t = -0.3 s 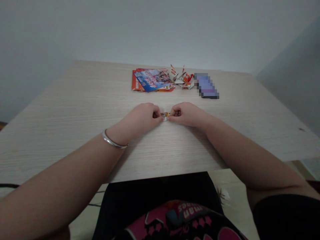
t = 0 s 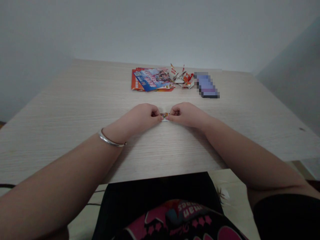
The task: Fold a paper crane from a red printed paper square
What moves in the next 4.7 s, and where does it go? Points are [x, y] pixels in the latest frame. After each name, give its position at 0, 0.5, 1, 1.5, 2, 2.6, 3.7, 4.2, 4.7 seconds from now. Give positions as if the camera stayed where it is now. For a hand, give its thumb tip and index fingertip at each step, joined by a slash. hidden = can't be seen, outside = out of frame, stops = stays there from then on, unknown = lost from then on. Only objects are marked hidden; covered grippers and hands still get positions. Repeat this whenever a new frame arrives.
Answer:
partly folded red and white paper crane: [165, 116] [165, 116] [165, 116] [164, 116] [169, 110] [171, 110] [166, 110] stops
left hand: [161, 118]/[157, 123] [161, 116]/[155, 121] [161, 115]/[156, 118] [158, 116]/[155, 104] [165, 119]/[169, 117] [164, 123]/[170, 117] [160, 120]/[155, 126] unknown
right hand: [166, 118]/[170, 121] [167, 117]/[171, 121] [167, 118]/[171, 120] [168, 117]/[172, 118] [173, 111]/[176, 112] [175, 113]/[178, 113] [177, 114]/[171, 116] [181, 113]/[178, 116] [182, 112]/[180, 115]

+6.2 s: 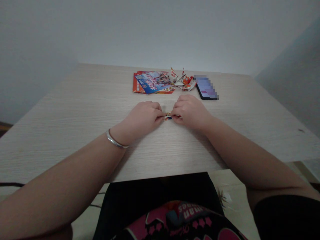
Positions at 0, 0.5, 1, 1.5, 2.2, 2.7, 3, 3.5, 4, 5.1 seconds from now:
right hand: [173, 116]/[171, 117] [171, 113]/[169, 114] [171, 115]/[169, 115] [171, 118]/[169, 117] [170, 118]/[168, 116] [169, 117]/[169, 118] [175, 117]/[175, 117] [183, 111]/[180, 111] [181, 111]/[179, 113] [171, 113]/[171, 114]

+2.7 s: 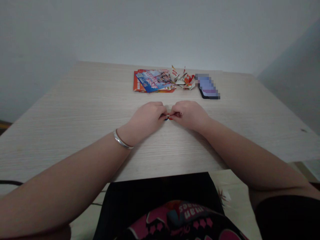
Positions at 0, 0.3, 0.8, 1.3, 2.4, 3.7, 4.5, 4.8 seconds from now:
right hand: [171, 116]/[171, 118] [176, 116]/[176, 117] [185, 111]/[181, 110] [182, 111]/[180, 112] [172, 112]/[172, 114] [171, 116]/[170, 116] [172, 117]/[169, 116] [173, 114]/[171, 115]

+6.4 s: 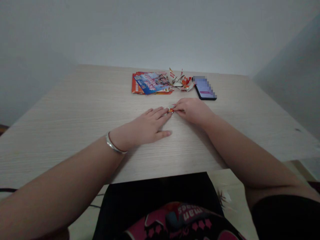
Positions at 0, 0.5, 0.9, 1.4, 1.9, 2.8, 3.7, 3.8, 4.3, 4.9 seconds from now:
partly folded red and white paper crane: [170, 111] [171, 113] [170, 116] [169, 118] [168, 118] [167, 120] [166, 120] stops
left hand: [172, 134]/[171, 116] [170, 133]/[173, 119] [165, 124]/[172, 116] [162, 126]/[168, 117] [161, 123]/[164, 120] [162, 119]/[159, 120] [162, 118]/[159, 119] [161, 118]/[160, 119] [161, 118]/[160, 118] [162, 113]/[158, 119]
right hand: [176, 111]/[173, 112] [176, 108]/[171, 107] [175, 109]/[171, 107] [173, 116]/[168, 116] [172, 120]/[170, 120] [171, 119]/[169, 119] [168, 119]/[168, 118] [168, 119]/[168, 118] [167, 118]/[168, 116] [166, 114]/[169, 115]

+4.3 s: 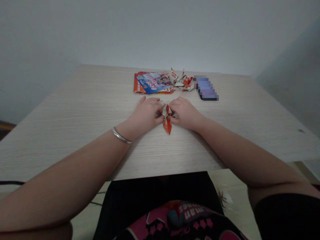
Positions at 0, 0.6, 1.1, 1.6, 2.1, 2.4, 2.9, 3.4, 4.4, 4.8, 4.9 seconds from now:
left hand: [162, 117]/[161, 117] [163, 112]/[159, 118] [163, 113]/[160, 113] [164, 115]/[161, 115] [163, 115]/[164, 110] [164, 113]/[161, 114] [164, 115]/[164, 102] [164, 116]/[164, 117] [164, 113]/[159, 118] [165, 114]/[163, 113] [166, 114]/[164, 112]
right hand: [168, 117]/[169, 115] [168, 113]/[170, 114] [168, 114]/[168, 113] [169, 112]/[166, 112] [168, 112]/[167, 112] [168, 112]/[167, 113] [168, 112]/[168, 104] [171, 116]/[173, 116] [167, 109]/[170, 112] stops

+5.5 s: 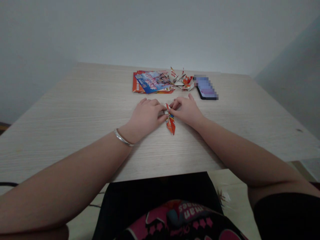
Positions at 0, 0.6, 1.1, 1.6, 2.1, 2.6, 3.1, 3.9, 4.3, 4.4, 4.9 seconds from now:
partly folded red and white paper crane: [170, 119] [170, 119] [170, 118] [169, 118] [169, 120] [168, 112] [169, 114] [168, 114] [169, 114] [169, 113] [166, 116]
left hand: [167, 115]/[164, 112] [167, 114]/[166, 112] [167, 115]/[165, 111] [165, 114]/[162, 107] [165, 118]/[161, 114] [164, 116]/[165, 109] [161, 114]/[162, 115] [163, 115]/[163, 117] [162, 116]/[163, 115] [161, 116]/[164, 113] [161, 119]/[165, 118]
right hand: [168, 111]/[171, 111] [169, 113]/[169, 114] [170, 116]/[171, 113] [167, 117]/[166, 111] [167, 119]/[165, 113] [171, 113]/[169, 112] [173, 119]/[167, 117] [173, 115]/[168, 117] [175, 113]/[167, 113] [173, 113]/[167, 113] [170, 116]/[171, 118]

